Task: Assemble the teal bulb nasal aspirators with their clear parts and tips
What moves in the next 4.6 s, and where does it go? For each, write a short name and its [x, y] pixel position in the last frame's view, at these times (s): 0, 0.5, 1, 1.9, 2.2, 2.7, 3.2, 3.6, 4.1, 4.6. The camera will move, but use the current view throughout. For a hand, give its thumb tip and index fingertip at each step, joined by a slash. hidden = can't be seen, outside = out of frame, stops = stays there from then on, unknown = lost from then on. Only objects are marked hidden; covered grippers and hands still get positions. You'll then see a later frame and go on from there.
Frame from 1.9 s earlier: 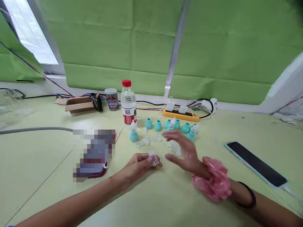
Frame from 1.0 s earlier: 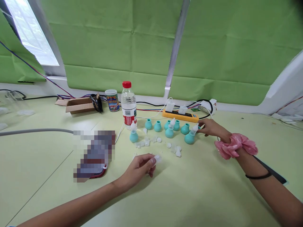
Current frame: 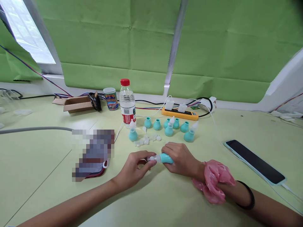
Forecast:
teal rubber bulb: [167, 159] [166, 164] [161, 168] [145, 174] [144, 169] [146, 170] [146, 170] [146, 171] [153, 179] hidden
clear plastic chamber: [156, 159] [155, 166] [151, 157] [152, 158] [152, 160] [155, 165] [156, 166] [155, 166] [162, 169] hidden
white silicone tip: hidden hidden hidden hidden [162, 154] [162, 163] [163, 164] [161, 163] [169, 162] hidden
left hand: [157, 162]/[158, 157] [155, 171]/[161, 165] [157, 162]/[155, 157] [156, 158]/[156, 166] [157, 162]/[151, 175] [159, 168]/[158, 175] [160, 169]/[159, 178] [161, 168]/[165, 171] [166, 187]/[164, 177] [153, 166]/[154, 163]
right hand: [165, 158]/[165, 158] [163, 174]/[164, 172] [153, 182]/[153, 175] [169, 145]/[167, 143] [164, 159]/[162, 154] [164, 169]/[159, 165] [165, 172]/[159, 167] [163, 169]/[157, 166] [168, 168]/[165, 164] unknown

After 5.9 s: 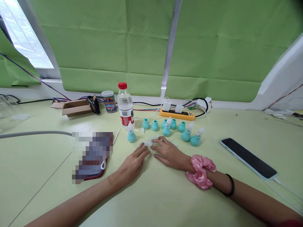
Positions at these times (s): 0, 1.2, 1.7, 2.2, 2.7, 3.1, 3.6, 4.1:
clear plastic chamber: hidden [158, 150] [156, 155] [155, 153] [152, 160] [154, 162] stops
left hand: [142, 158]/[151, 152] [145, 155]/[150, 153] [148, 156]/[148, 153] [148, 156]/[147, 154] [149, 163]/[153, 160] [147, 167]/[155, 165] [147, 174]/[155, 170] [147, 168]/[156, 161]
right hand: [156, 155]/[151, 148] [157, 153]/[154, 147] [154, 159]/[154, 155] [157, 153]/[155, 152] [153, 156]/[150, 161] [154, 156]/[147, 163] [153, 155]/[150, 162] [154, 154]/[149, 159]

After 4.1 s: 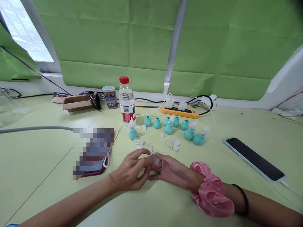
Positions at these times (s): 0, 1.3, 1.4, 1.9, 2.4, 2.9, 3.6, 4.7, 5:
teal rubber bulb: [157, 123] [157, 123] [157, 123] [157, 123] [157, 130] [156, 140] [160, 161] [166, 160] [166, 158]
clear plastic chamber: [157, 161] [150, 160] [150, 160] [148, 159] [145, 158] [145, 150] [151, 161] [156, 159] [157, 155]
left hand: [149, 167]/[158, 160] [155, 166]/[155, 157] [155, 166]/[156, 157] [153, 164]/[149, 160] [150, 163]/[147, 158] [147, 153]/[148, 155] [153, 162]/[144, 173] [148, 162]/[146, 154] [141, 149]/[144, 144]
right hand: [156, 153]/[151, 158] [155, 157]/[157, 158] [155, 158]/[157, 158] [154, 152]/[156, 156] [153, 122]/[155, 119] [157, 144]/[159, 137] [161, 158]/[156, 159] [154, 169]/[159, 169] [157, 162]/[156, 159]

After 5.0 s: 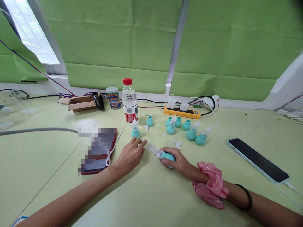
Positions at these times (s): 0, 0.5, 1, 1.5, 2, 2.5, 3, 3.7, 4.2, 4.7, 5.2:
teal rubber bulb: [169, 158] [169, 159] [169, 160] [167, 146] [154, 126] stops
clear plastic chamber: [160, 154] [158, 154] [158, 156] [159, 139] [158, 129] [156, 122] stops
clear plastic chamber: [151, 150] [151, 150] [151, 150] [151, 150] [151, 150] [151, 150] [151, 150] [157, 149] [156, 145] [156, 146] [157, 149]
white silicone tip: hidden [152, 149] [152, 150] [153, 133] [154, 118] [157, 117] stops
left hand: [144, 148]/[147, 143] [152, 148]/[153, 146] [151, 150]/[153, 149] [147, 149]/[152, 143] [146, 157]/[153, 147] [145, 152]/[152, 148] [147, 150]/[151, 143] [147, 154]/[151, 146] [142, 152]/[144, 152] [144, 151]/[146, 150] [144, 152]/[147, 149]
right hand: [160, 161]/[159, 158] [159, 161]/[158, 159] [159, 160]/[159, 162] [157, 144]/[157, 142] [153, 124]/[153, 122] [160, 136]/[161, 119] [168, 153]/[163, 143] [158, 154]/[155, 147] [163, 152]/[160, 142] [160, 150]/[155, 142] [159, 150]/[159, 148]

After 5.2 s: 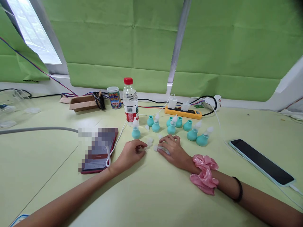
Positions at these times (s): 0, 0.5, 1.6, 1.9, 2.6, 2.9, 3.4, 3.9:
clear plastic chamber: [158, 149] [155, 155] [157, 159] [156, 158] [153, 161] [153, 161] [153, 161] [149, 153]
left hand: [144, 152]/[147, 148] [147, 150]/[149, 150] [153, 159]/[158, 158] [151, 160]/[159, 159] [159, 166]/[157, 164] [159, 165]/[155, 166] [158, 164]/[157, 166] [155, 155]/[154, 160]
right hand: [159, 150]/[159, 148] [157, 159]/[154, 154] [154, 162]/[154, 160] [154, 162]/[154, 159] [157, 164]/[151, 158] [157, 164]/[151, 158] [156, 165]/[151, 156] [183, 115]/[182, 111]

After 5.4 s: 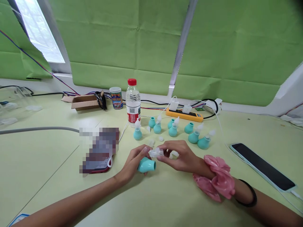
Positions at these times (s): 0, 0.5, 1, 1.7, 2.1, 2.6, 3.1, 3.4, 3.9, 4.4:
teal rubber bulb: [146, 165] [147, 158] [146, 159] [146, 159] [145, 159] [143, 157] [142, 158] [144, 162] [151, 130] [149, 134]
clear plastic chamber: [156, 153] [161, 158] [159, 158] [159, 157] [155, 154] [153, 152] [153, 154] [153, 156] [160, 121] [152, 126]
white silicone tip: [161, 139] [161, 139] [161, 139] hidden hidden [160, 147] [159, 152] [158, 154] [165, 115] [155, 121]
left hand: [151, 149]/[154, 156] [159, 167]/[156, 164] [157, 165]/[155, 163] [157, 162]/[156, 157] [155, 159]/[156, 151] [155, 156]/[155, 152] [155, 157]/[155, 154] [155, 160]/[156, 155] [144, 148]/[147, 138] [152, 161]/[157, 154]
right hand: [159, 159]/[156, 153] [166, 164]/[160, 158] [160, 163]/[159, 162] [161, 152]/[157, 145] [163, 143]/[160, 143] [162, 149]/[158, 148] [160, 154]/[162, 154] [160, 153]/[161, 155] [158, 118]/[164, 123] [146, 122]/[151, 124]

